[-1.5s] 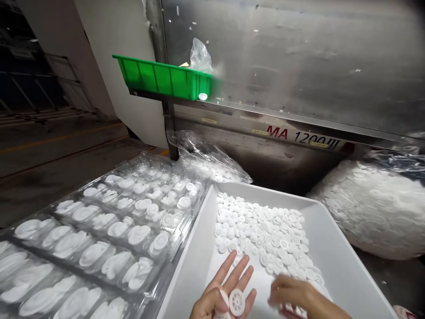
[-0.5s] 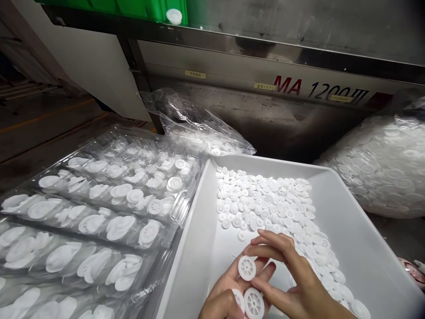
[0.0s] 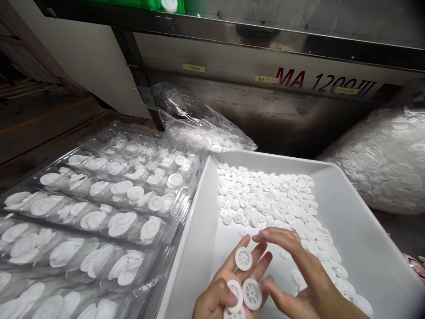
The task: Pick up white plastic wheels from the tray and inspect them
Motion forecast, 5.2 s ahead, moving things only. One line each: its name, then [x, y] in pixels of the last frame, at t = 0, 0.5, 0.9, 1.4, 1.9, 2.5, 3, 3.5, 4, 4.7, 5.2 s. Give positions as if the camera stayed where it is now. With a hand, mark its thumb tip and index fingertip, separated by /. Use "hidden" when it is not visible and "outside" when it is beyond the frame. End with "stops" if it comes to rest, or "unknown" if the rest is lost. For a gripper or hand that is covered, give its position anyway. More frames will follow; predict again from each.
white plastic wheel: [244, 259] [248, 263] [241, 260] [240, 258] [239, 257] [233, 253] [239, 255] [248, 265] [247, 266] [243, 264] [234, 256]
white plastic wheel: [234, 294] [235, 297] [262, 262] [258, 259] [257, 259] [250, 252] [257, 257] [258, 247] [258, 248] [254, 246] [243, 237]
white plastic wheel: [252, 294] [251, 293] [250, 293] [249, 294] [249, 292] [252, 281] [255, 283] [265, 273] [265, 273] [262, 270] [250, 255]
white plastic wheel: [234, 314] outside [233, 318] [231, 317] [231, 316] [229, 310] [238, 305] [259, 298] [259, 297] [256, 294] [247, 278]
left hand: [231, 301]/[249, 239] [222, 264]/[254, 241] [223, 260]/[248, 237] [221, 259]/[246, 237] [221, 260]/[246, 237] [218, 254]/[233, 237] [223, 255]/[243, 236] [229, 258]/[255, 240] [229, 258]/[257, 239] [224, 259]/[250, 241] [218, 258]/[240, 234]

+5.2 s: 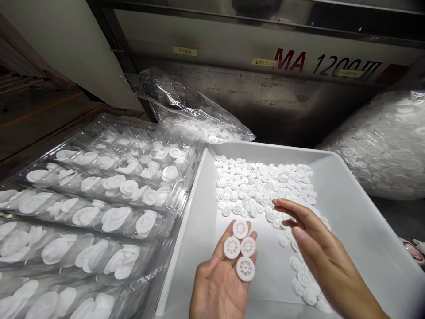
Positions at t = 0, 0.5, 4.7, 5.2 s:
white plastic wheel: [232, 247] [278, 267] hidden hidden
white plastic wheel: [240, 229] [258, 259] hidden hidden
white plastic wheel: [248, 246] [252, 286] hidden hidden
white plastic wheel: [245, 269] [274, 314] hidden hidden
right hand: [288, 231]/[277, 207] [290, 236]/[257, 218] [369, 257]/[362, 250] [367, 255]/[340, 236]

